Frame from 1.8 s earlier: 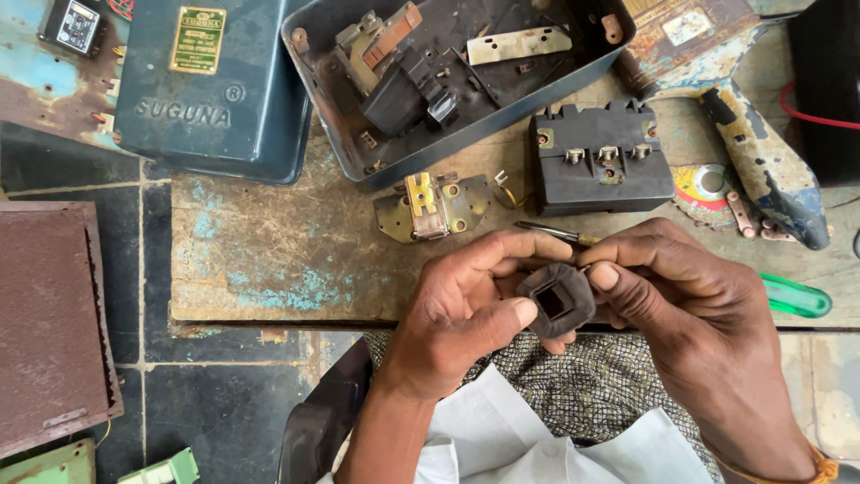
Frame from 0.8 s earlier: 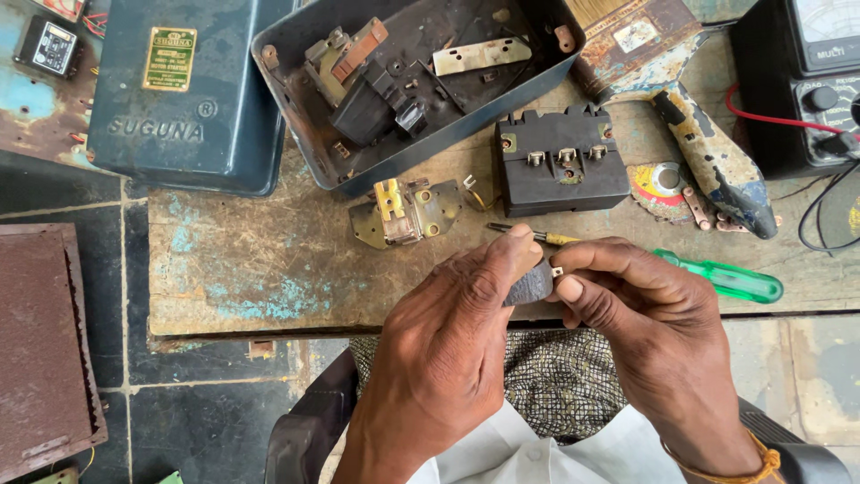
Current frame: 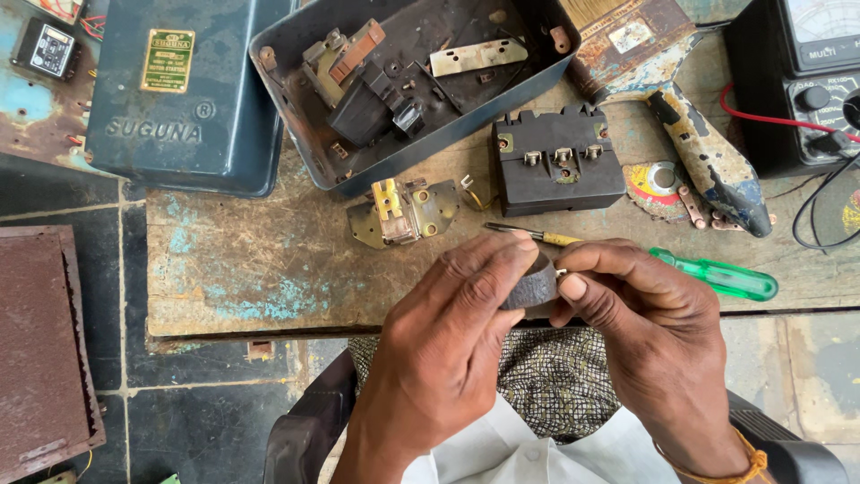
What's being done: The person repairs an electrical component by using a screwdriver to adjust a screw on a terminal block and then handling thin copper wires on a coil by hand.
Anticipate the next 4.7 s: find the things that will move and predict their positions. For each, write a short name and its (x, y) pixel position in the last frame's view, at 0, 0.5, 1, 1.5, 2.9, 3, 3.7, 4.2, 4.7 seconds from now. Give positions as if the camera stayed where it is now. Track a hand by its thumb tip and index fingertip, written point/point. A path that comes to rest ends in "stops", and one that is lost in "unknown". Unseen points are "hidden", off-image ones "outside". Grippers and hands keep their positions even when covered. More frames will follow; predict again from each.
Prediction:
dark tape-wrapped coil: (532, 285) (524, 286) (493, 275) (493, 284) (528, 302) (528, 303) (534, 307) (550, 307) (528, 285)
small terminal screw: hidden hidden (552, 268) hidden (561, 288) (563, 289) (561, 295) (564, 308) (567, 303)
left hand: (502, 317)/(524, 243) (542, 329)/(515, 246) (511, 305)/(498, 231) (515, 309)/(499, 241) (539, 330)/(541, 253) (538, 329)/(545, 253) (528, 325)/(540, 262) (528, 311)/(543, 278) (552, 328)/(569, 249)
right hand: (571, 290)/(566, 262) (579, 287)/(567, 264) (662, 281)/(664, 254) (564, 284)/(561, 259) (571, 307)/(574, 284) (574, 308)/(577, 281) (568, 318)/(576, 295) (564, 333)/(586, 306) (565, 326)/(589, 299)

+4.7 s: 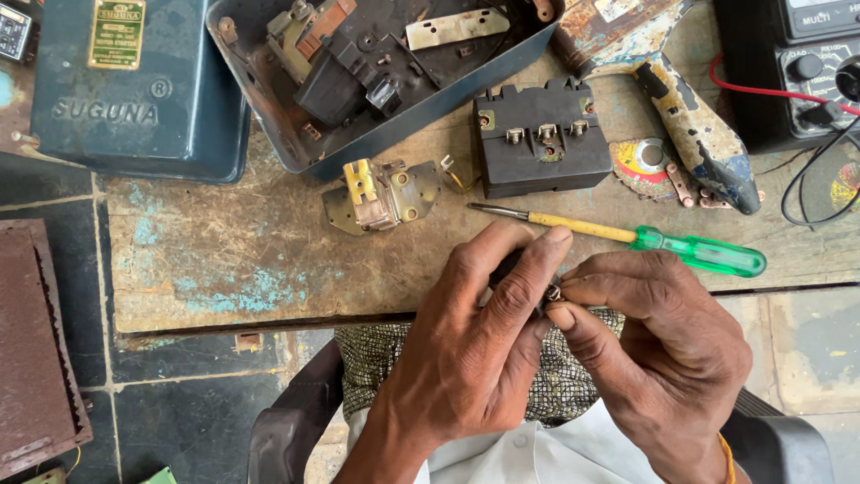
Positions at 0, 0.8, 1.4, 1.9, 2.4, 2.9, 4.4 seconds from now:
dark tape-wrapped coil: (512, 273) (545, 296) (541, 295) (524, 277) (534, 282) (512, 266) (518, 271)
small terminal screw: (552, 292) (561, 285) (555, 287) (554, 281) (545, 275) (541, 277) (536, 267)
left hand: (538, 317)/(554, 234) (531, 300)/(545, 247) (519, 299)/(544, 251) (536, 299)/(546, 244) (508, 292)/(539, 241) (534, 285)/(538, 254) (528, 275)/(524, 254)
right hand: (552, 315)/(576, 286) (559, 300)/(584, 275) (555, 299)/(573, 275) (559, 291)/(576, 270) (547, 290)/(565, 265) (543, 285)/(559, 268) (546, 275)/(558, 254)

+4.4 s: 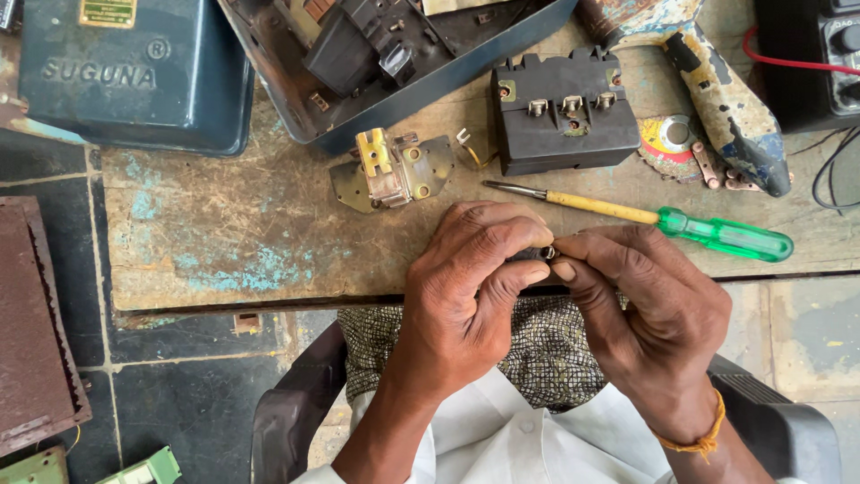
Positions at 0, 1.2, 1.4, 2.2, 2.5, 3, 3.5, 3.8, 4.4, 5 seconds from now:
dark tape-wrapped coil: (529, 255) (517, 254) (519, 254) (527, 261) (534, 277) (497, 284) (501, 284) (500, 284) (488, 296) (492, 293)
small terminal screw: (550, 251) (538, 251) (544, 251) (573, 251) (579, 255) (566, 256) hidden hidden hidden hidden
small metal washer: hidden hidden hidden (573, 251) (579, 255) (566, 256) (562, 257) (560, 257) (556, 258) hidden
left hand: (539, 260)/(536, 238) (528, 264)/(525, 228) (529, 266)/(531, 224) (511, 262)/(528, 226) (497, 250)/(537, 242) (537, 259)/(540, 270) (547, 264)/(549, 268) (548, 264)/(550, 265) (513, 247)/(534, 255) (520, 256)/(533, 258)
right hand: (558, 260)/(571, 238) (546, 265)/(562, 240) (546, 268)/(563, 237) (581, 265)/(581, 241) (595, 268)/(583, 254) (569, 267)/(582, 247) (561, 271)/(580, 243) (561, 270)/(581, 250) (566, 257)/(573, 233) (554, 290)/(552, 244)

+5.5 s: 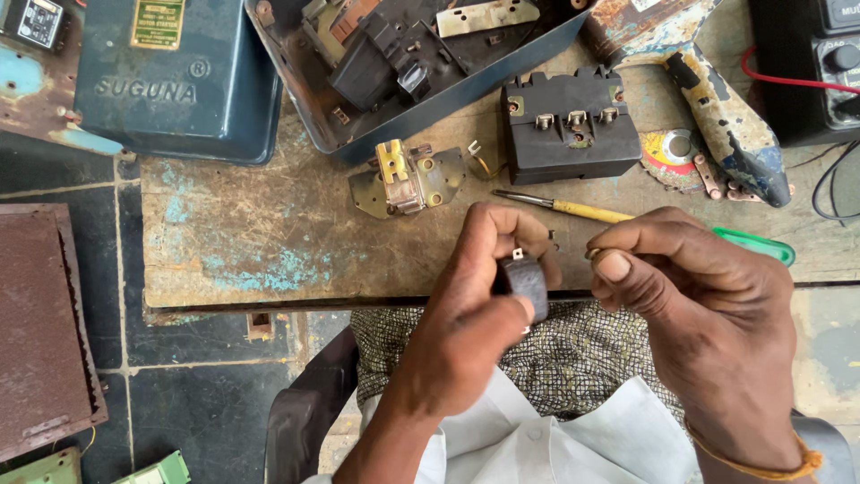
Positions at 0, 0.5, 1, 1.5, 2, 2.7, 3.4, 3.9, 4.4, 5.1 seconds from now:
dark tape-wrapped coil: (524, 288) (542, 289) (551, 285) (562, 284) (569, 292) (571, 298) (569, 296) (481, 267) (477, 264) (490, 259)
small terminal screw: (591, 253) (551, 254) (567, 251) (581, 252) (580, 258) (580, 264) (560, 245) (545, 233) hidden hidden
left hand: (521, 308)/(538, 247) (564, 320)/(541, 259) (564, 320)/(556, 256) (572, 323)/(574, 246) (560, 336)/(567, 250) (553, 341)/(567, 266) (552, 336)/(563, 267) (488, 303)/(482, 234) (484, 300)/(477, 232) (492, 291)/(487, 227)
right hand: (609, 268)/(604, 247) (576, 268)/(567, 244) (586, 259)/(581, 242) (610, 250)/(590, 240) (608, 262)/(588, 246) (613, 263)/(591, 258) (620, 262)/(598, 254) (590, 262)/(588, 234) (562, 239)/(564, 217) (559, 276)/(558, 248)

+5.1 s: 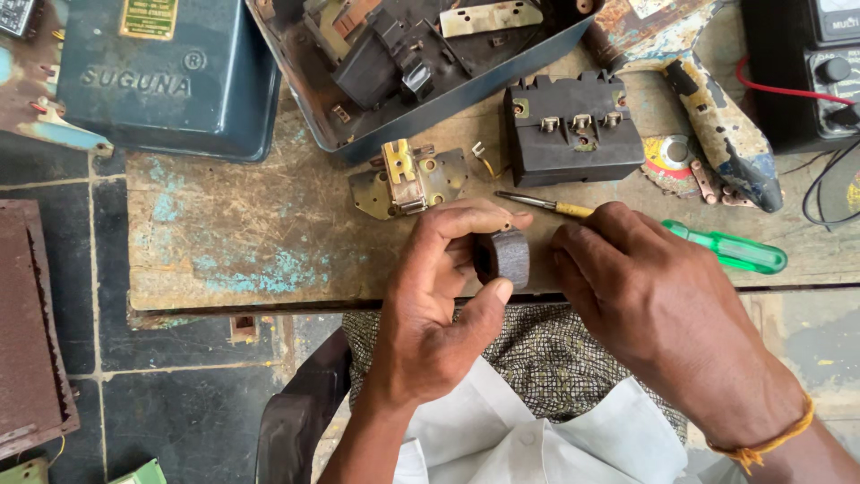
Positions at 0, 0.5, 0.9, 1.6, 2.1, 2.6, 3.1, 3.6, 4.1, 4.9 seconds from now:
dark tape-wrapped coil: (503, 258) (514, 258) (520, 251) (502, 240) (504, 237) (511, 229) stops
small metal washer: (559, 248) (559, 248) (559, 248) (559, 248) hidden hidden hidden hidden (608, 273) (609, 270)
left hand: (504, 290)/(500, 227) (517, 285)/(517, 218) (517, 274)/(513, 203) (492, 257)/(483, 200) (496, 265)/(473, 198) (565, 291)/(562, 254) (596, 282)/(592, 269) (598, 284)/(597, 274) (601, 283)/(603, 273) (606, 279)/(606, 266)
right hand: (565, 276)/(566, 249) (564, 285)/(566, 256) (584, 266)/(586, 252) (613, 250)/(595, 252) (577, 270)/(565, 246) (582, 268)/(583, 246) (623, 278)/(605, 269) (651, 287)/(624, 271) (640, 282)/(618, 264) (614, 286)/(603, 267)

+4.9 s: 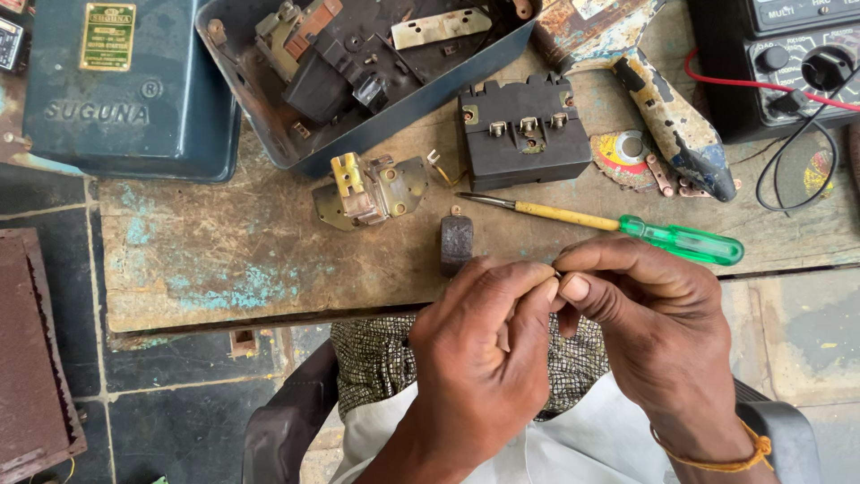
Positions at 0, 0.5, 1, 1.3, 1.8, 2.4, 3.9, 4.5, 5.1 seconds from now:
small terminal screw: (558, 274) (554, 282) hidden hidden hidden hidden hidden hidden (491, 228)
left hand: (551, 284)/(548, 271) (546, 293)/(545, 280) (543, 309)/(548, 285) (545, 315)/(540, 296) (544, 328)/(542, 304) (549, 335)/(548, 318) (543, 307)/(543, 286) (514, 332)/(541, 298) (462, 257)/(436, 205)
right hand: (570, 289)/(561, 270) (569, 296)/(563, 269) (574, 307)/(568, 283) (574, 316)/(565, 288) (574, 317)/(562, 291) (582, 318)/(558, 303) (578, 293)/(544, 293) (567, 315)/(543, 299) (506, 241)/(497, 219)

